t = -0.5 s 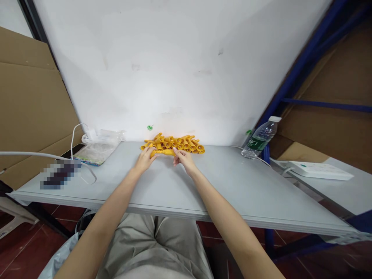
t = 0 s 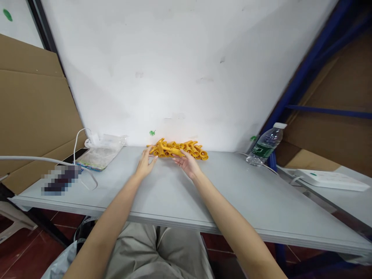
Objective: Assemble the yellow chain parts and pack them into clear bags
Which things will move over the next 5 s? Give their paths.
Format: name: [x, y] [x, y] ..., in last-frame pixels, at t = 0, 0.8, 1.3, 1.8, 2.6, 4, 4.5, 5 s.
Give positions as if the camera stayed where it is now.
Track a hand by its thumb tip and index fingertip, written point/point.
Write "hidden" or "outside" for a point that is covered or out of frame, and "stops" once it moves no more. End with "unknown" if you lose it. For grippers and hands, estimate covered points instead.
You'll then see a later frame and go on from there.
yellow plastic chain part: [169, 150] [150, 149] [146, 149] [144, 150] [148, 151] [151, 152] stops
yellow plastic chain part: hidden [160, 144] [160, 144] [162, 145] [161, 148] [164, 154] stops
left hand: [156, 157]/[153, 146] [146, 156]/[146, 150] [148, 157]/[149, 150] [155, 152]/[156, 150] [146, 153]/[147, 151] [133, 152]/[132, 146] [114, 156]/[111, 155] [115, 156]/[112, 158]
right hand: [179, 149]/[178, 151] [163, 151]/[162, 147] [161, 152]/[162, 148] [164, 152]/[164, 146] [163, 153]/[161, 148] [168, 158]/[167, 151] [166, 161]/[164, 155] [164, 161]/[164, 156]

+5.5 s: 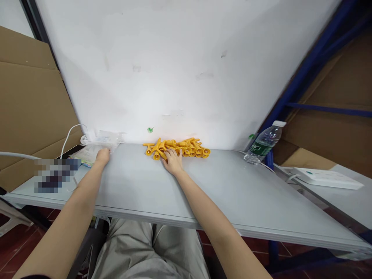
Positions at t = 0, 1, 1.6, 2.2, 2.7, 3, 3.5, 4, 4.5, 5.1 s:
clear plastic bag with colorful header: [99, 149] [122, 149] [128, 158] [127, 157] [125, 156] [125, 156] [133, 154] [141, 158] [145, 159] [148, 160]
yellow plastic chain part: [161, 152] [161, 152] [164, 146] [157, 166] [156, 166] [157, 166] [153, 163] [153, 163] [147, 160] [138, 162]
left hand: [108, 152]/[110, 152] [128, 156]/[134, 154] [122, 168]/[128, 170] [148, 159]/[138, 159] [148, 160]/[142, 160] [148, 162]/[140, 164] [147, 159]/[144, 163] [158, 154]/[157, 162] [126, 152]/[128, 153] [121, 152]/[125, 148]
right hand: [163, 158]/[162, 154] [164, 159]/[164, 153] [166, 151]/[168, 150] [162, 169]/[165, 167] [162, 170]/[163, 167] [162, 170]/[164, 166] [158, 168]/[158, 163] [156, 165]/[154, 164] [152, 165]/[155, 164] [143, 168]/[147, 166]

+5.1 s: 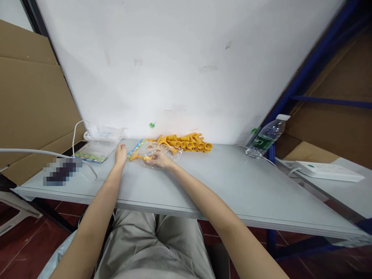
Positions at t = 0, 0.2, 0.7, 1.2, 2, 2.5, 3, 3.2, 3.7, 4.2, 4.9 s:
clear plastic bag with colorful header: [151, 154] [151, 152] [138, 157] [135, 157] [134, 156] [134, 156] [139, 158] [139, 159] [140, 160] [137, 158] [131, 155]
yellow plastic chain part: [141, 157] [141, 158] [135, 162] [129, 161] [130, 161] [130, 161] [134, 162] [135, 163] [137, 164] [134, 162] [126, 159]
yellow plastic chain part: hidden hidden hidden hidden [171, 141] [174, 143] [157, 154] [150, 157] [145, 153] [138, 151] [129, 149]
left hand: [124, 147]/[128, 144] [134, 149]/[138, 145] [134, 154]/[135, 151] [129, 154]/[129, 150] [129, 154]/[129, 150] [129, 154]/[130, 151] [134, 155]/[135, 151] [137, 155]/[138, 151] [138, 155]/[140, 150] [135, 154]/[136, 151] [126, 151]/[126, 148]
right hand: [146, 162]/[150, 161] [143, 163]/[147, 162] [150, 151]/[149, 152] [156, 152]/[153, 149] [170, 141]/[168, 141] [175, 143]/[176, 140] [160, 157]/[159, 152] [152, 161]/[152, 155] [148, 157]/[145, 154] unknown

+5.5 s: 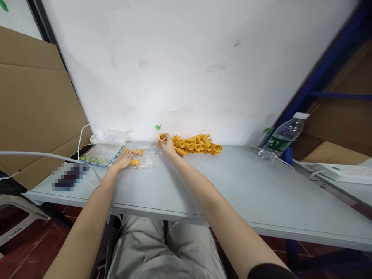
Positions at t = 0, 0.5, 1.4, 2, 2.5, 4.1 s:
clear plastic bag with colorful header: [137, 158] [146, 161] [149, 162] [149, 162] stops
yellow plastic chain part: [162, 139] [178, 154] [171, 159] [164, 156] [159, 157] [151, 157]
yellow plastic chain part: [131, 163] [141, 164] stops
yellow plastic chain part: [135, 152] [143, 154] [149, 155] [147, 155] [147, 157] [141, 154]
left hand: [132, 154]/[132, 151] [141, 155]/[141, 152] [145, 158]/[146, 153] [145, 158]/[146, 154] [145, 158]/[144, 151] [137, 159]/[137, 152]
right hand: [160, 141]/[159, 135] [166, 151]/[169, 151] [177, 161]/[176, 163] [173, 160]/[171, 159] [167, 159]/[165, 159] [150, 160]/[152, 164]

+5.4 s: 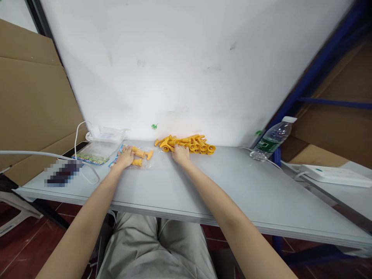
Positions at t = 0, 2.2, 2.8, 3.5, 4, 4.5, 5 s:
yellow plastic chain part: [144, 154] [145, 153] [143, 155] [135, 151] [138, 151] [142, 152] [142, 152]
yellow plastic chain part: [171, 147] [149, 159] [142, 159] [133, 156] [137, 155] [140, 156] [141, 157]
yellow plastic chain part: hidden hidden [166, 140] [166, 140] [165, 140] [172, 136] [181, 125]
right hand: [174, 151]/[174, 149] [149, 162]/[153, 162] [158, 160]/[154, 159] [168, 146]/[164, 142] [166, 148]/[164, 145] [176, 135]/[175, 129] [184, 123]/[189, 119]

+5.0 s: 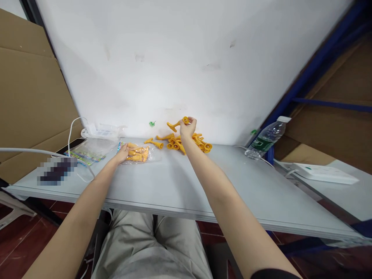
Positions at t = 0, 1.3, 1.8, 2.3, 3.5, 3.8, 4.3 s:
clear plastic bag with colorful header: [136, 153] [142, 156] [143, 157] [142, 157] [142, 159] [136, 157] [137, 160]
yellow plastic chain part: [134, 158] [138, 160] [138, 161] [137, 162] [137, 163] [133, 164] [136, 165]
yellow plastic chain part: [179, 123] [168, 155] [153, 155] hidden [143, 155] [139, 154] [142, 155]
left hand: [129, 147]/[131, 143] [136, 148]/[137, 145] [138, 144]/[145, 149] [137, 142]/[144, 147] [137, 149]/[138, 145] [132, 152]/[134, 146] [143, 155]/[137, 151]
right hand: [182, 121]/[187, 117] [178, 158]/[175, 157] [161, 158]/[161, 158] unknown

